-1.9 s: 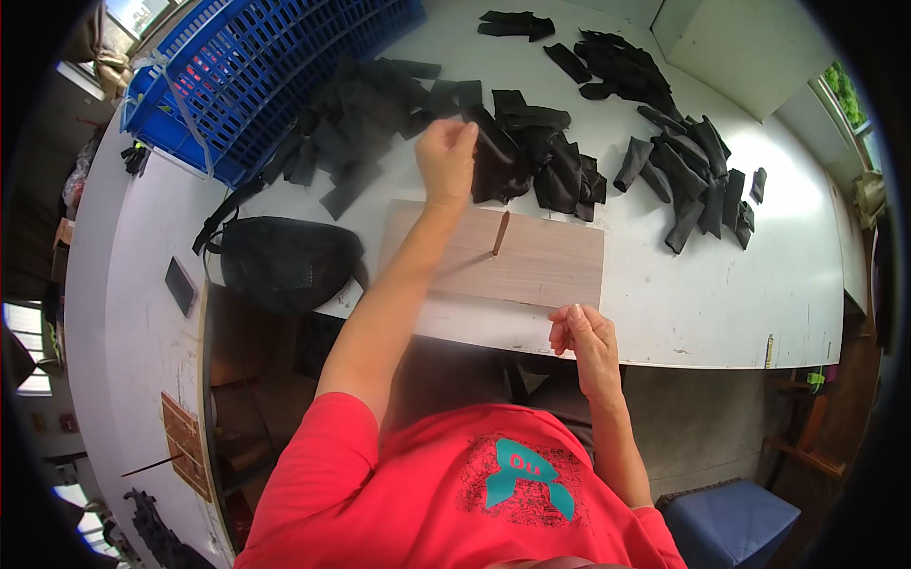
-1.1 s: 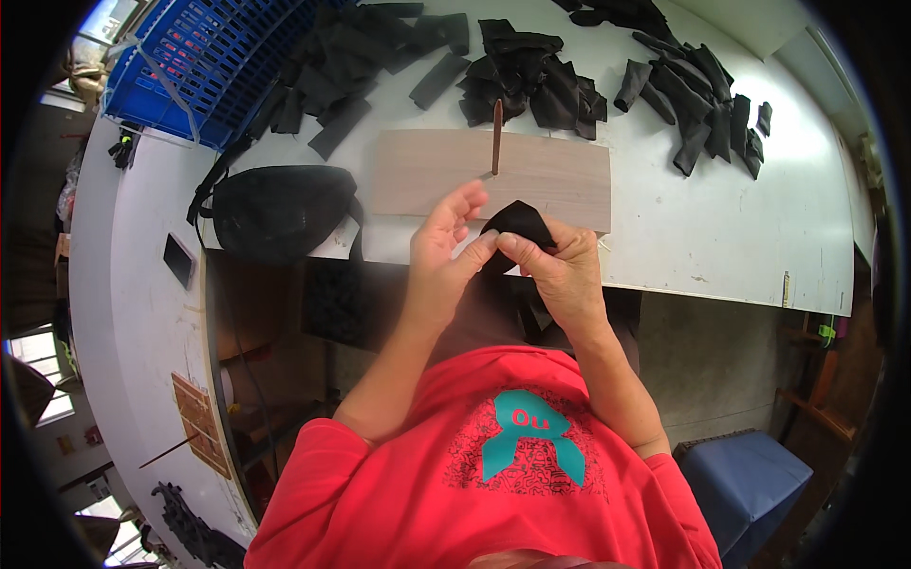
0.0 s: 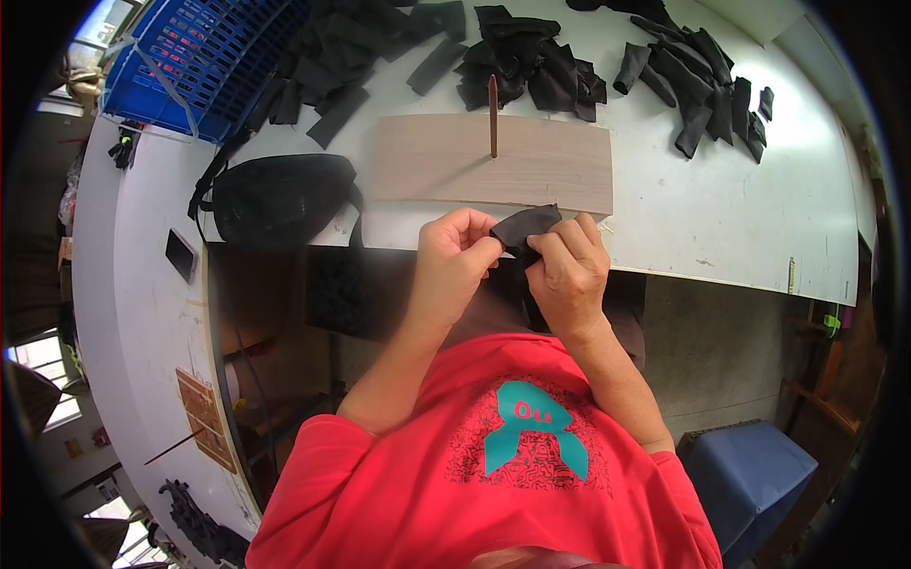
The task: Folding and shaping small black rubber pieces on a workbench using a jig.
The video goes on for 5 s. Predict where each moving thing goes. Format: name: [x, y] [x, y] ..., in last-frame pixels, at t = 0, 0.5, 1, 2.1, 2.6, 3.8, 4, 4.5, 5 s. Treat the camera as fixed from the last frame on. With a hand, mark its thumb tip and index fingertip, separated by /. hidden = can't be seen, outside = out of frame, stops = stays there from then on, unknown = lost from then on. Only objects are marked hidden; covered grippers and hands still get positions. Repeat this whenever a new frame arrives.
black rubber sleeve: [524, 228] [510, 232] [508, 240] [494, 121] [473, 88] [485, 125] [498, 134] [487, 118] [515, 121]
left hand: [502, 236]/[503, 235] [510, 240]/[509, 240] [497, 242]/[495, 220] [451, 96]/[485, 46] [449, 98]/[454, 82] [465, 129]/[475, 120] [470, 128]/[464, 115] [467, 124]/[469, 116] [530, 130]/[520, 108]
right hand: [541, 251]/[541, 246] [515, 247]/[523, 230] [520, 237]/[519, 238] [520, 60]/[524, 101] [495, 80]/[502, 108] [490, 106]/[497, 128] [502, 134]/[502, 154] [487, 147]/[509, 143] [498, 157]/[511, 162]

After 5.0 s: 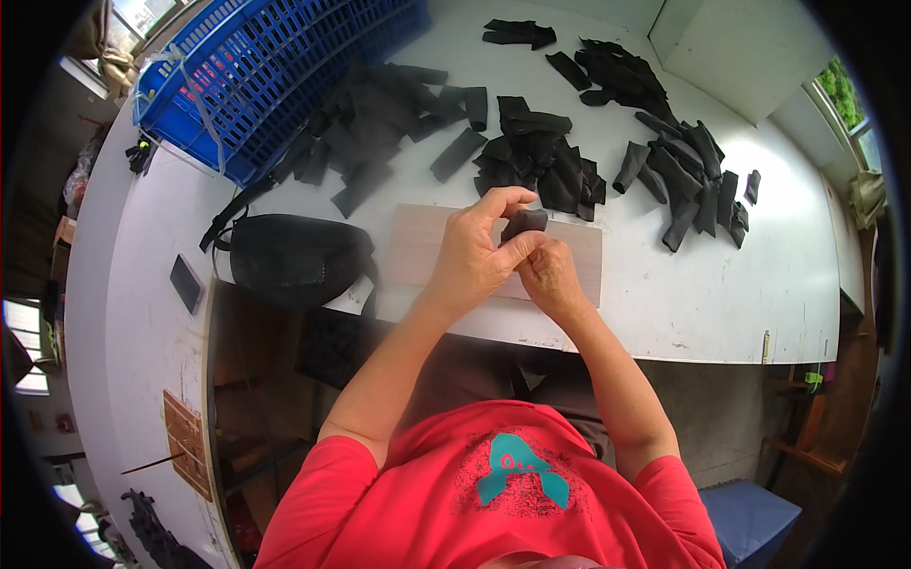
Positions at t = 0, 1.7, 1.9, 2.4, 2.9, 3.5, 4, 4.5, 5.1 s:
black rubber sleeve: hidden hidden hidden [518, 147] [446, 211] [479, 277] [479, 275] [545, 297] [530, 312]
left hand: [537, 239]/[531, 216] [519, 123]/[513, 116] [511, 116]/[506, 113] [505, 147]/[499, 149] [446, 236]/[447, 239] [434, 250]/[450, 249] [440, 262]/[457, 257] [491, 312]/[490, 303] [529, 321]/[523, 323]
right hand: [503, 251]/[514, 255] [619, 290]/[593, 305] [586, 293]/[562, 312] [560, 318]/[542, 335] [499, 301]/[488, 317] [501, 295]/[501, 298] [609, 275]/[638, 253] [542, 302]/[557, 315] [544, 327]/[547, 322]

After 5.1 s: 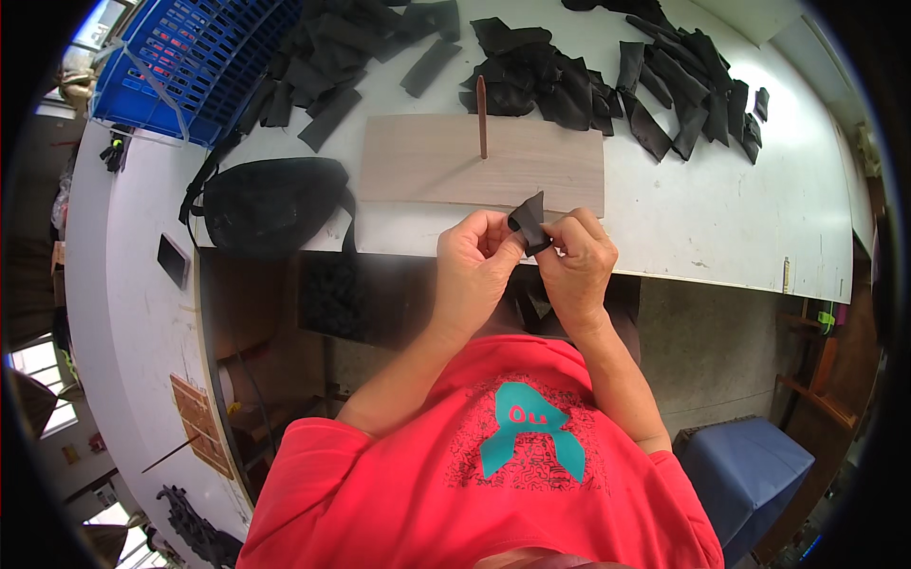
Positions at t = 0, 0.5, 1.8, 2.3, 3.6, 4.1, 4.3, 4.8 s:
black rubber sleeve: [530, 223] [512, 221] [506, 228] [479, 163] [483, 130] [467, 117] [516, 124] [513, 129]
left hand: [529, 232]/[522, 235] [511, 229]/[508, 230] [514, 244]/[514, 206] [481, 170]/[466, 149] [469, 124]/[466, 103] [486, 119]/[484, 105] [526, 142]/[523, 129] [502, 111]/[502, 105]
right hand: [548, 241]/[550, 234] [509, 251]/[519, 231] [524, 206]/[521, 220] [491, 153]/[509, 150] [486, 122]/[491, 138] [483, 150]/[496, 141] [491, 164]/[500, 162] [490, 150]/[500, 150]

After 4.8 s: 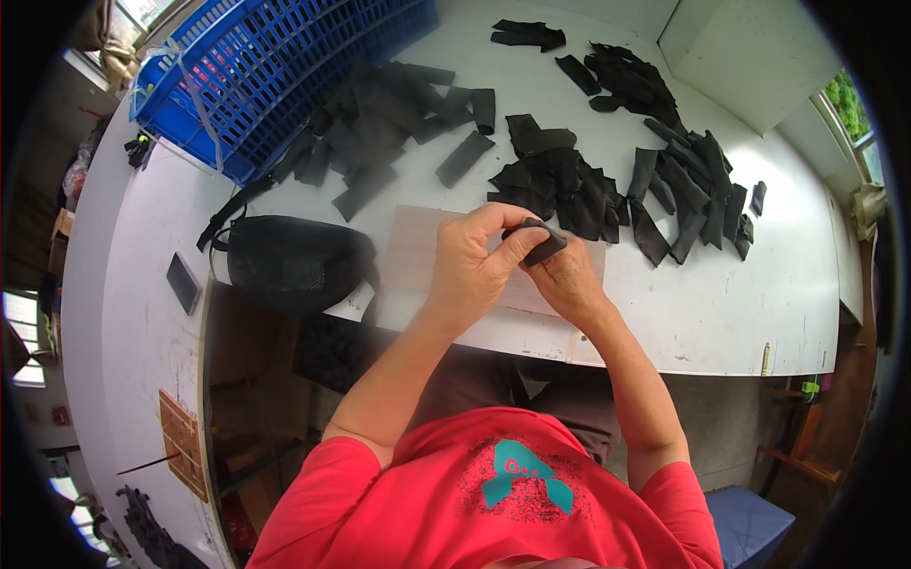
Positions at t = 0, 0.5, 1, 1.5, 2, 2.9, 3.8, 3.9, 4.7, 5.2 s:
black rubber sleeve: [538, 242] [489, 226] [492, 213] hidden hidden hidden hidden hidden hidden hidden
black rubber sleeve: [547, 139] [547, 139] [547, 139] [547, 139] [512, 135] [599, 348] [570, 341] [571, 350] [558, 321] [561, 326]
left hand: [535, 233]/[535, 225] [462, 216]/[475, 208] [466, 229]/[491, 211] [522, 155]/[510, 146] [470, 148]/[462, 143] [550, 359]/[554, 344] [547, 350]/[543, 348] [551, 356]/[547, 352] [531, 326]/[531, 303] [550, 331]/[557, 314]
right hand: [513, 254]/[520, 253] [501, 252]/[522, 257] [494, 242]/[511, 257] [664, 256]/[642, 262] [584, 341]/[567, 351] [588, 337]/[582, 327] [548, 381]/[575, 368] [551, 370]/[568, 353] [560, 336]/[555, 341] [577, 319]/[580, 323]

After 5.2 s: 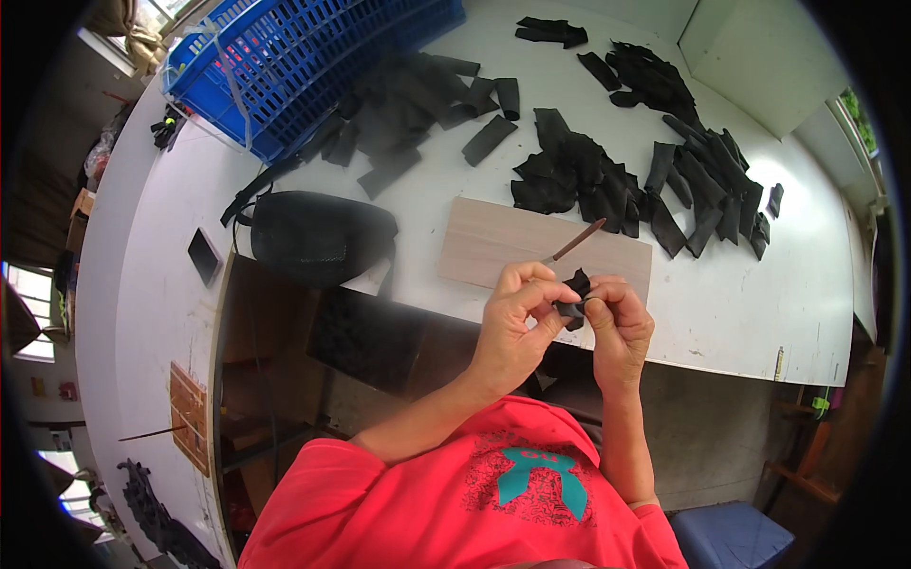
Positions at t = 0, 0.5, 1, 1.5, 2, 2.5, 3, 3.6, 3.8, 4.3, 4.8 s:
black rubber sleeve: [574, 299] [596, 252] [567, 219] [578, 239] [567, 225] [585, 242] [559, 238] [728, 84] [723, 98] [711, 122] [711, 122]
black rubber sleeve: hidden hidden hidden hidden hidden hidden hidden [557, 126] [547, 129] [522, 101] [531, 277]
left hand: [564, 310]/[571, 292] [568, 216]/[614, 188] [547, 208]/[568, 186] [569, 229]/[572, 213] [588, 238]/[586, 223] [594, 236]/[597, 216] [540, 212]/[553, 213] [513, 140]/[517, 136] [534, 130]/[526, 127] [498, 107]/[491, 106] [497, 301]/[508, 292]
right hand: [591, 299]/[593, 303] [623, 203]/[614, 229] [592, 209]/[591, 233] [588, 224]/[584, 232] [567, 247]/[580, 247] [563, 253]/[572, 255] [554, 253]/[571, 262] [706, 115]/[684, 139] [690, 218]/[671, 223] [563, 327]/[555, 330] [535, 291]/[536, 284]

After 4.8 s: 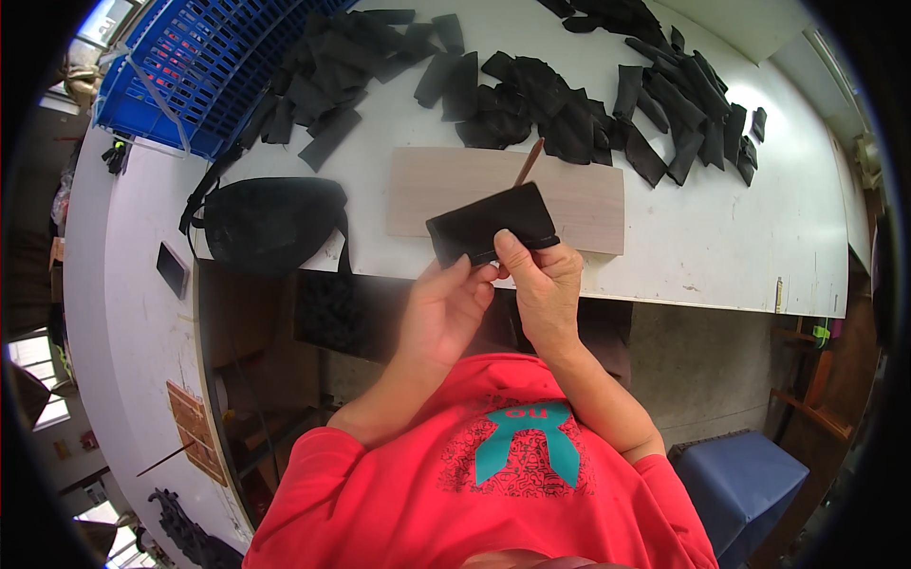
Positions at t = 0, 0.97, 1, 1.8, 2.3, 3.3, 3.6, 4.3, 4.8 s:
black rubber sleeve: [491, 225] [540, 278] [538, 279] [530, 261] [524, 251] [537, 276] [544, 270] [532, 175] [536, 172]
left hand: [460, 256]/[470, 244] [524, 272]/[524, 276] [524, 273]/[525, 275] [517, 272]/[517, 253] [539, 277]/[532, 277] [520, 286]/[526, 256] [542, 288]/[540, 265] [503, 165]/[523, 156] [530, 162]/[540, 150]
right hand: [498, 241]/[499, 232] [554, 292]/[560, 281] [551, 293]/[558, 281] [558, 276]/[558, 264] [555, 276]/[557, 267] [553, 267]/[546, 277] [564, 267]/[561, 273] [538, 167]/[539, 193] [523, 188]/[545, 148]

